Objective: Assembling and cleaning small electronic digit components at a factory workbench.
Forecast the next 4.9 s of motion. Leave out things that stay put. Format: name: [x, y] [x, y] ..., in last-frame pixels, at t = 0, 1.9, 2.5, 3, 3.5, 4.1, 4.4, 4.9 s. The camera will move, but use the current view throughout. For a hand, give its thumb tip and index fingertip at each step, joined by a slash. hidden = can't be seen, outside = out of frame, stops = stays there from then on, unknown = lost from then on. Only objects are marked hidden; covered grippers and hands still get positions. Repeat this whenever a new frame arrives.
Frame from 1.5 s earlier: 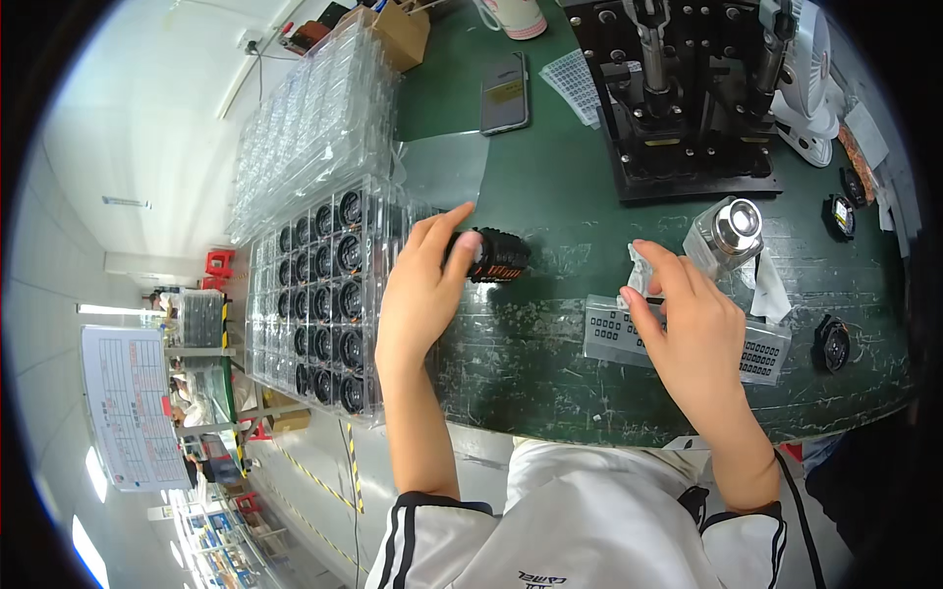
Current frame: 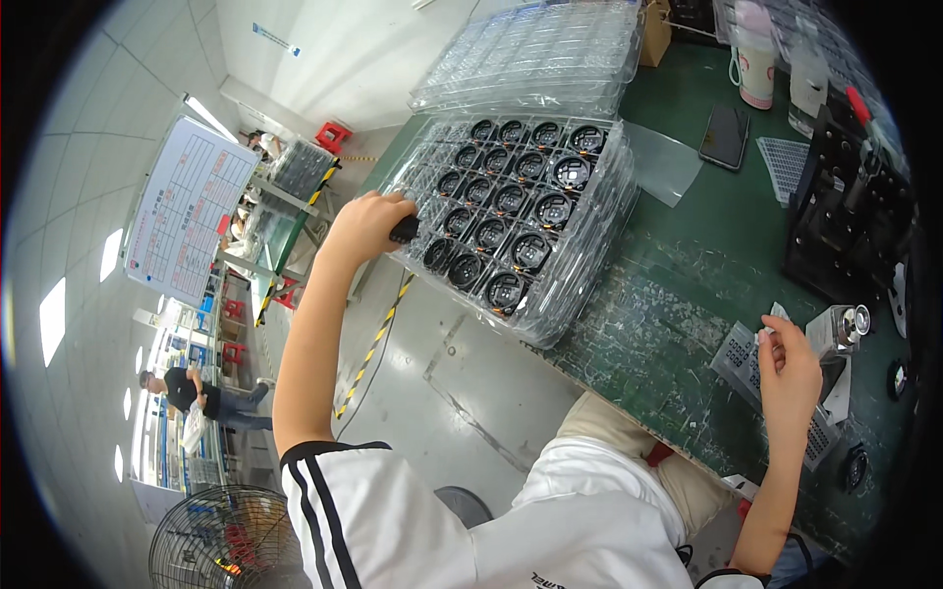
stack of black watch cases with orange buttons: [402, 228] [406, 199] [405, 185] [415, 179] [425, 174] hidden hidden hidden
left hand: [395, 244]/[410, 213] [393, 217]/[414, 195] [398, 205]/[416, 173] [412, 185]/[430, 157] [413, 182]/[431, 158] [464, 132]/[458, 117] [462, 116]/[456, 105] [430, 119]/[425, 115]
right hand: [770, 336]/[772, 320] [767, 340]/[771, 323] [765, 344]/[777, 298] [765, 346]/[777, 304] [766, 349]/[776, 309] [765, 351]/[774, 311] stops

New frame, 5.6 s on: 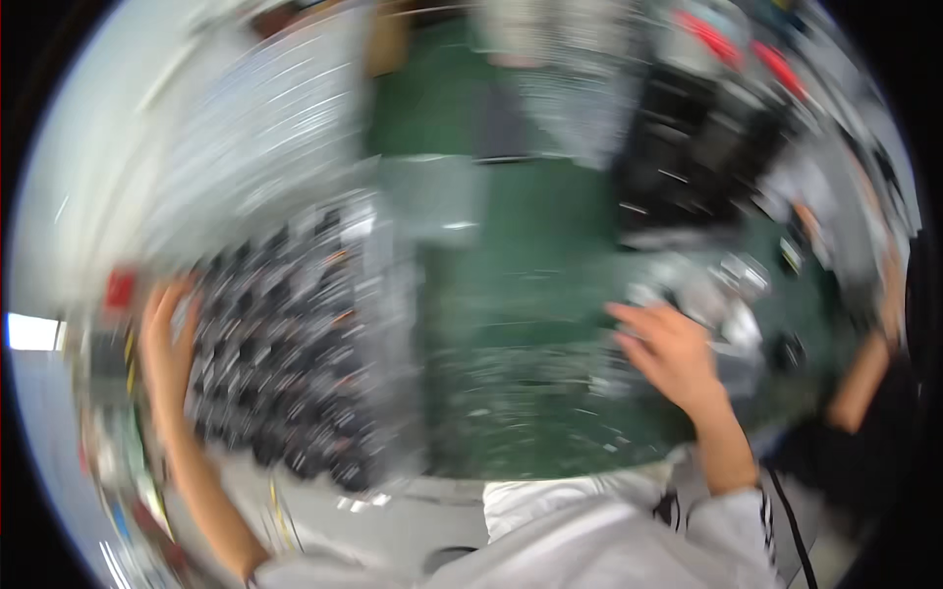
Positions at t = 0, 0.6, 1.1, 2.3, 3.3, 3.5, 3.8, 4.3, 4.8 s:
stack of black watch cases with orange buttons: [788, 353] [788, 353] [788, 350] [569, 290] [592, 326] [594, 330] [593, 324] [613, 342] [616, 347]
left hand: [185, 314]/[181, 291] [607, 477]/[628, 462] [614, 431]/[650, 422] [571, 275]/[567, 263] [594, 306]/[598, 303] [596, 310]/[600, 304] [593, 305]/[593, 293] [597, 307]/[616, 302] [606, 311]/[620, 311]
right hand: [628, 342]/[622, 312] [789, 388]/[806, 339] [782, 375]/[793, 336] [658, 365]/[665, 332] [640, 362]/[645, 346] [631, 361]/[635, 347] [632, 359]/[636, 349] [667, 340]/[662, 332] [656, 355]/[653, 347]

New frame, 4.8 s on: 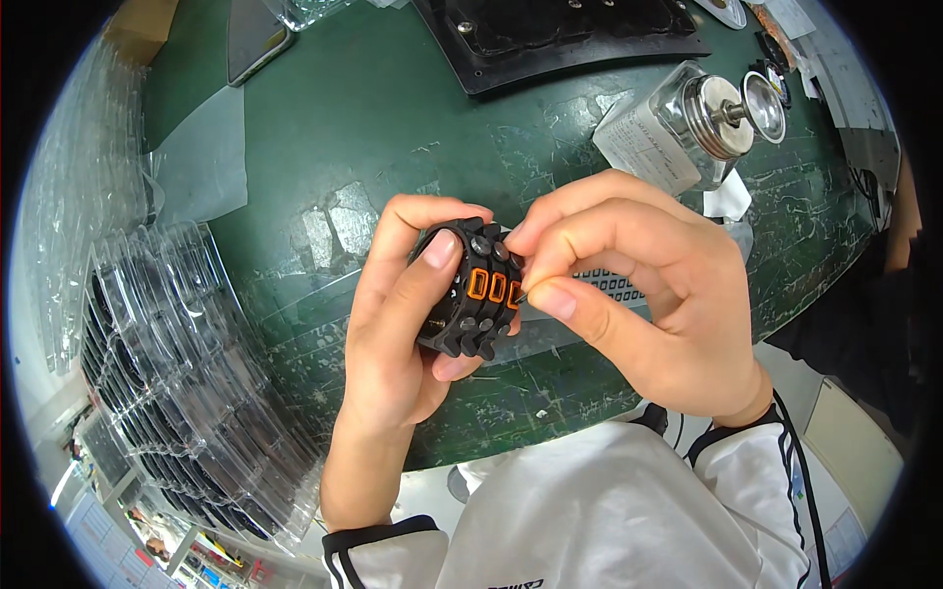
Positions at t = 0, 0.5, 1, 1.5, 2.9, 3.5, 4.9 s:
stack of black watch cases with orange buttons: [471, 289] [469, 288] [466, 289] [459, 308] [380, 274] [412, 278] [471, 296]
clear strip of small black stickers: [607, 292] [607, 292] [607, 292] [607, 292] [607, 292] [628, 293] [584, 297]
left hand: [431, 230]/[470, 214] [432, 230]/[470, 214] [429, 234]/[468, 218] [408, 240]/[465, 228] [327, 231]/[374, 180] [365, 228]/[417, 188] [431, 244]/[469, 217]
right hand: [550, 296]/[544, 277] [544, 296]/[544, 277] [539, 298]/[542, 281] [535, 323]/[544, 309] [552, 297]/[547, 270] [548, 276]/[539, 250] [538, 307]/[524, 276]

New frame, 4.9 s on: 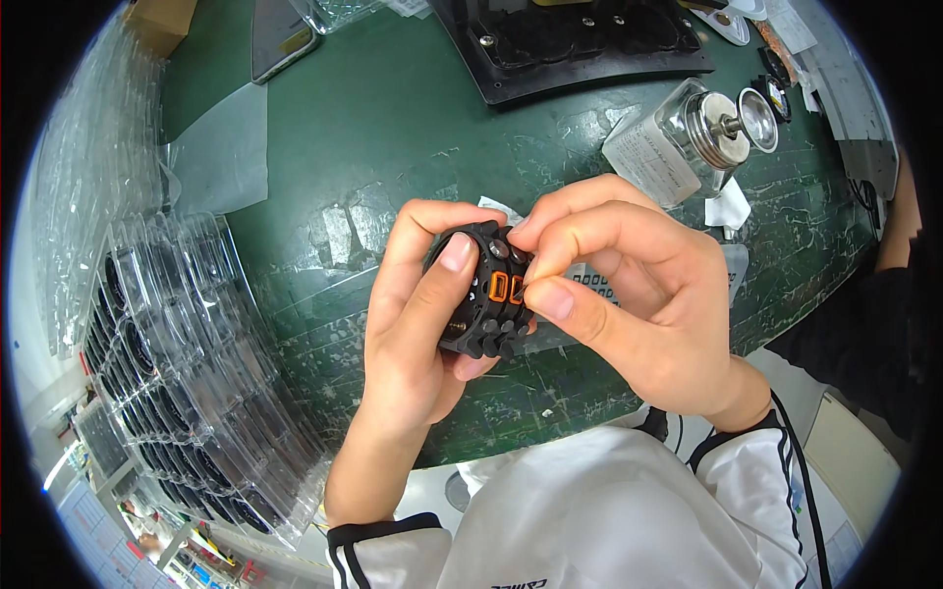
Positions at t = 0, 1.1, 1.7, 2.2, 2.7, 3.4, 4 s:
stack of black watch cases with orange buttons: [483, 290] [513, 246] [503, 231] [498, 233] [384, 234] [402, 241] [441, 283]
clear strip of small black stickers: [601, 289] [601, 289] [601, 289] [601, 289] [601, 289] [601, 289] [652, 280]
left hand: [448, 239]/[483, 216] [492, 201]/[508, 199] [483, 194]/[496, 196] [474, 191]/[491, 192] [343, 199]/[369, 170] [362, 206]/[389, 181] [400, 239]/[447, 192]
right hand: [547, 299]/[535, 270] [592, 228]/[589, 228] [584, 228]/[569, 210] [574, 239]/[558, 217] [553, 286]/[540, 245] [551, 281]/[551, 265] [551, 290]/[549, 270]

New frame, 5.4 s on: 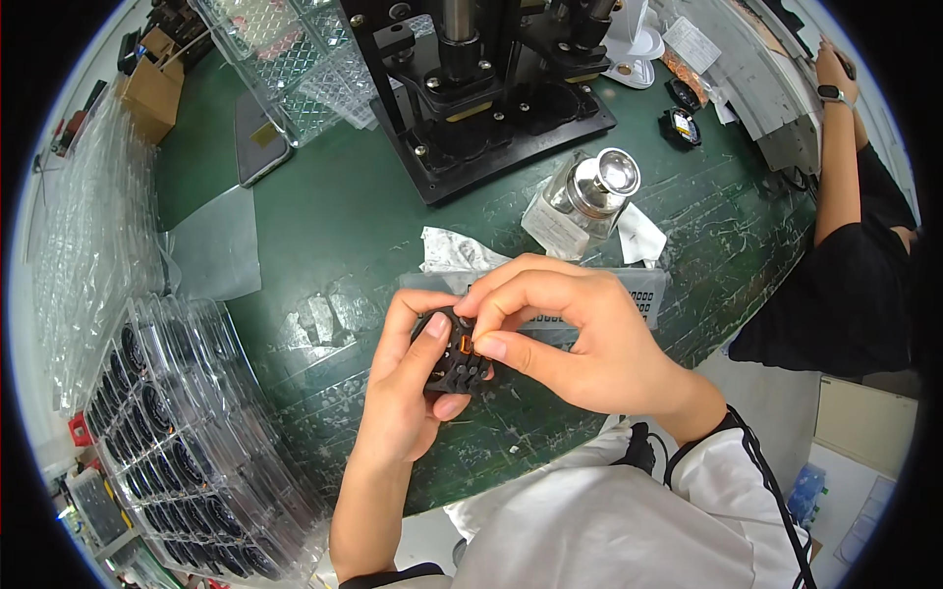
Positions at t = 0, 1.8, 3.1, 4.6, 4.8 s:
stack of black watch cases with orange buttons: [454, 352] [487, 327] hidden hidden hidden
left hand: [435, 310]/[451, 304] [457, 294]/[468, 289] [334, 303]/[376, 307] [377, 320]/[404, 321] [372, 320]/[405, 322]
right hand: [494, 344]/[487, 335] [521, 317]/[515, 317] [443, 299]/[444, 284] [648, 170]/[622, 180] [645, 143]/[631, 182]

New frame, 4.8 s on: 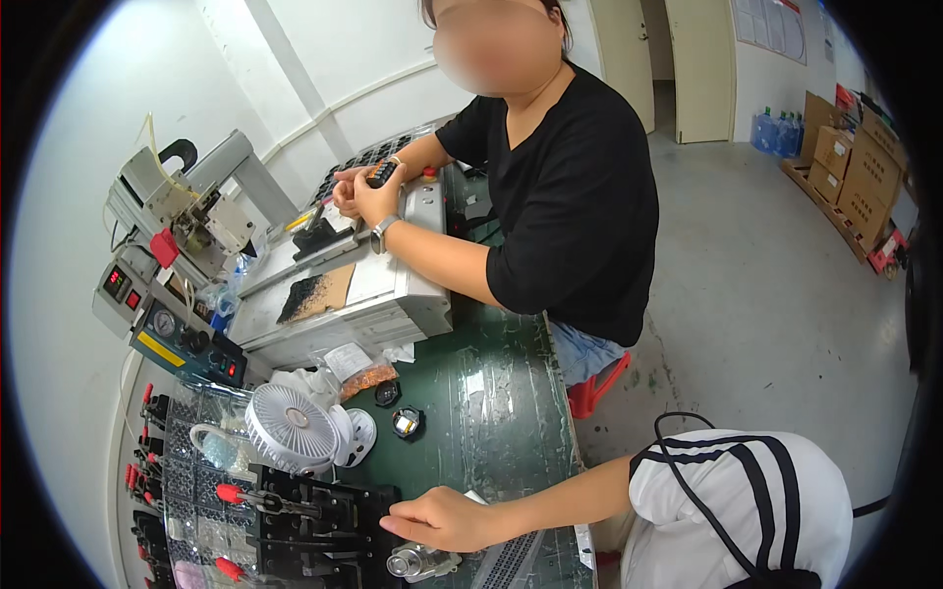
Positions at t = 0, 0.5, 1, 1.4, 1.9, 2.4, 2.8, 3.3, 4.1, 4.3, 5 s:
crumpled white wiping cloth: hidden hidden hidden [438, 550] [441, 536] [445, 535] stops
right hand: [388, 531]/[415, 529] [417, 557]/[385, 550] [435, 540]/[396, 542] [441, 536]/[411, 545] [439, 528]/[409, 539] [438, 527]/[412, 539] [442, 526]/[415, 538] [441, 525]/[414, 534] [413, 528]/[406, 536] [413, 525]/[417, 534] [417, 526]/[423, 532]

